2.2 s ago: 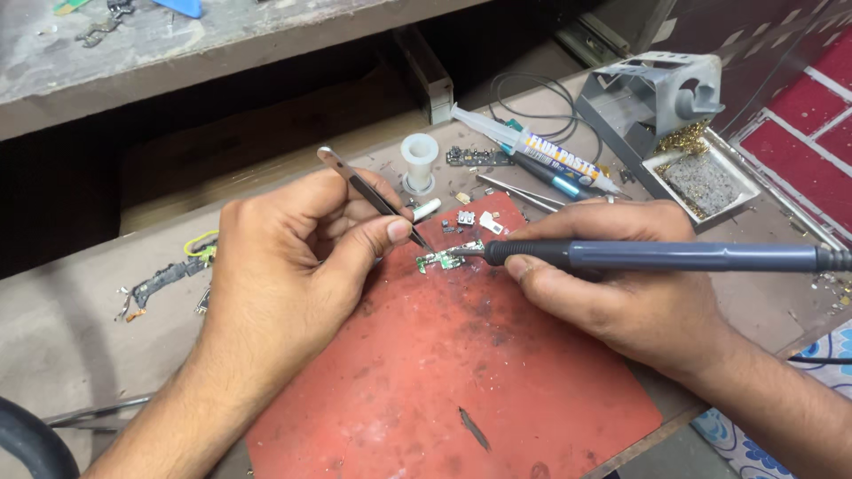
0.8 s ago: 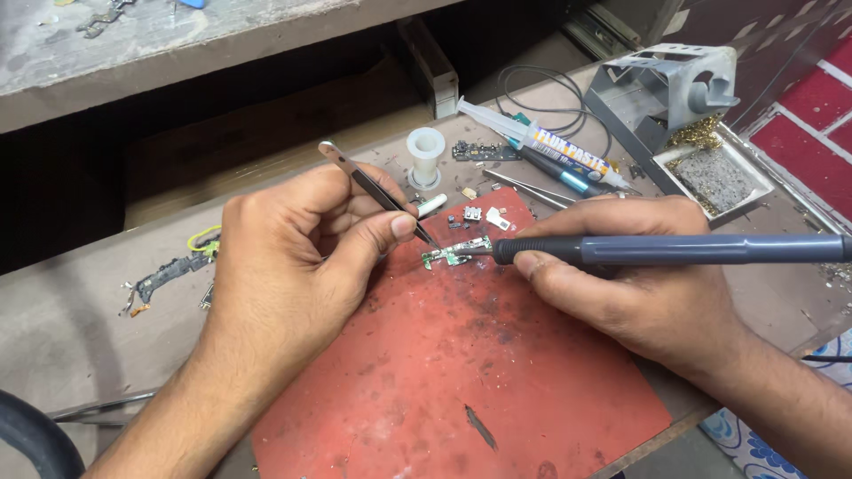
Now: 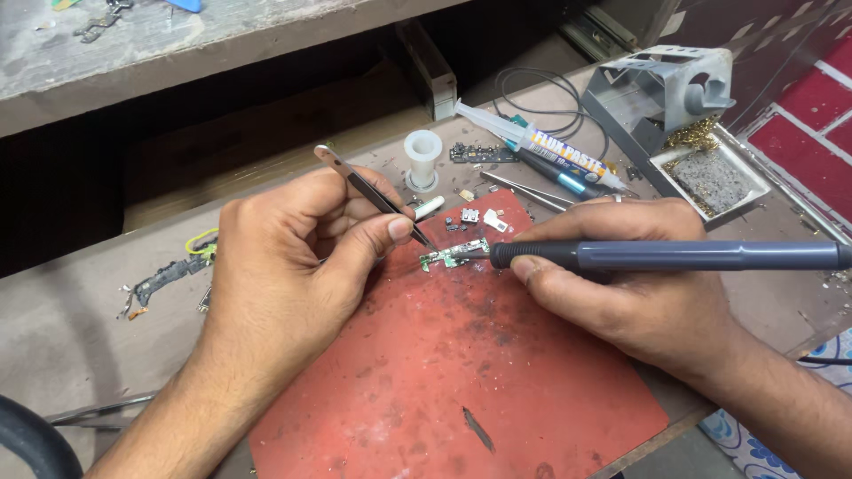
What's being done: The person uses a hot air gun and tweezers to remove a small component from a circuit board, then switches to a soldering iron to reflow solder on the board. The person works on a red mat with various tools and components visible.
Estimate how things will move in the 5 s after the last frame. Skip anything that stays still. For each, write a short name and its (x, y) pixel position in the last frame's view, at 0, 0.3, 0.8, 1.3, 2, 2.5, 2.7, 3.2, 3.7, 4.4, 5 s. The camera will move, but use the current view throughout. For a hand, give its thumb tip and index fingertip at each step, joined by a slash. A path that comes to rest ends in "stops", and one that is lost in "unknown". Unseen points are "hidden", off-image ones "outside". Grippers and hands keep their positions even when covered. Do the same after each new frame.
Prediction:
blue-grey soldering iron: (654, 255) (681, 243) (679, 240) (678, 238) (677, 240) (668, 252) (667, 252) (667, 253) (665, 257) (683, 236) (679, 245)
right hand: (531, 269)/(523, 246) (555, 246)/(539, 226) (555, 243)/(543, 233) (553, 243)/(543, 236) (554, 245)/(544, 236) (547, 267)/(536, 249) (545, 267)/(535, 248) (545, 265)/(535, 247) (544, 267)/(534, 249) (558, 239)/(546, 230) (555, 247)/(548, 238)

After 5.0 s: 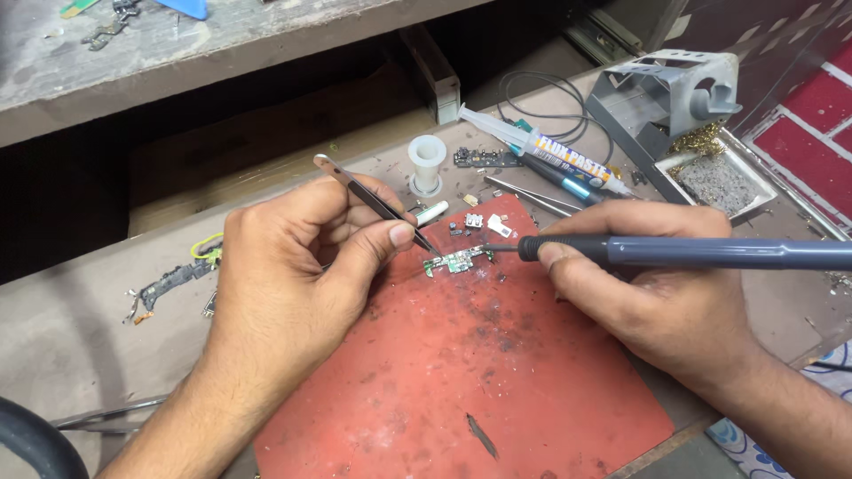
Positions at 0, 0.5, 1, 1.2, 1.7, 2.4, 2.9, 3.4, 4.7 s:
blue-grey soldering iron: (683, 251) (683, 250) (659, 261) (657, 260) (663, 263) (655, 267) stops
right hand: (559, 252)/(551, 243) (558, 256)/(551, 243) (537, 272)/(527, 251) stops

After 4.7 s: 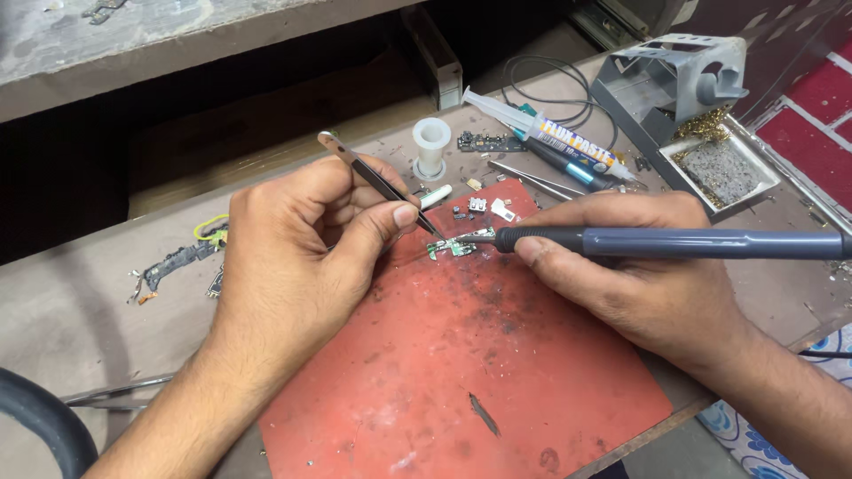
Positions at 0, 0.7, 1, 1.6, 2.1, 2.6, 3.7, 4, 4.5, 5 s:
blue-grey soldering iron: (658, 243) (661, 241) (661, 243) (659, 248) (657, 247) (658, 246) (642, 255) (638, 254) (636, 248) (639, 245)
right hand: (535, 252)/(526, 231) (538, 253)/(528, 233) (538, 255)/(531, 237) (531, 257)/(524, 237) (532, 256)/(526, 235) (535, 258)/(528, 238) (525, 272)/(507, 244) (523, 272)/(505, 244) (518, 265)/(507, 241) (521, 262)/(510, 240)

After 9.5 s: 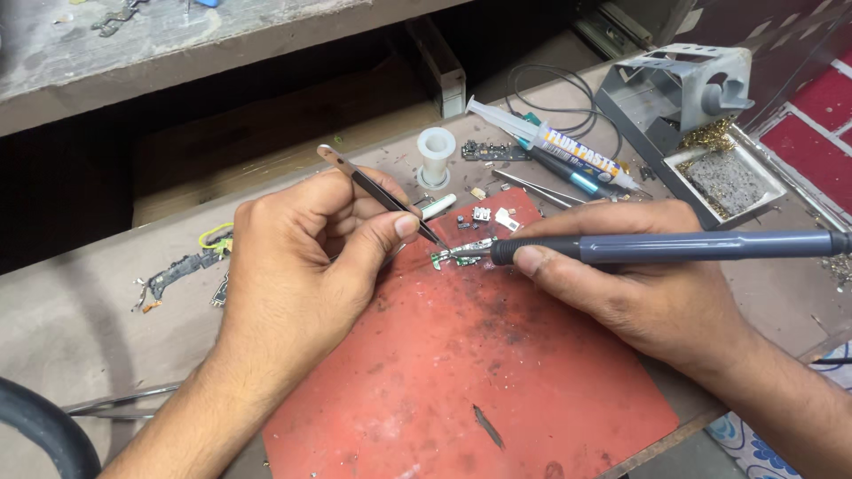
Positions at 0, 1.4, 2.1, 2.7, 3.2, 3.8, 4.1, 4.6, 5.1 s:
right hand: (530, 263)/(522, 243) (541, 256)/(533, 241) (541, 261)/(533, 244) (541, 264)/(534, 249) (545, 257)/(534, 240) (547, 256)/(536, 240) (543, 251)/(533, 236) (539, 255)/(532, 239) (536, 261)/(528, 242)

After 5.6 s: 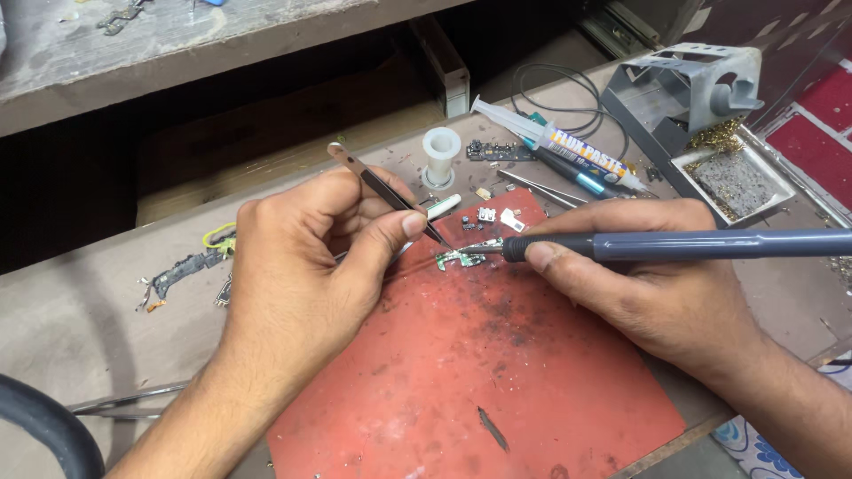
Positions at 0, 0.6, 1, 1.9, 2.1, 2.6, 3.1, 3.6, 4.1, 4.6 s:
blue-grey soldering iron: (667, 245) (668, 245) (670, 248) (676, 245) (673, 247) (674, 247) (672, 242) (733, 227) (722, 223) (721, 223)
right hand: (545, 256)/(537, 240) (543, 259)/(536, 243) (544, 261)/(537, 243) (550, 258)/(542, 242) (550, 259)/(542, 241) (549, 260)/(540, 242) (548, 254)/(540, 238) (595, 231)/(581, 232) stops

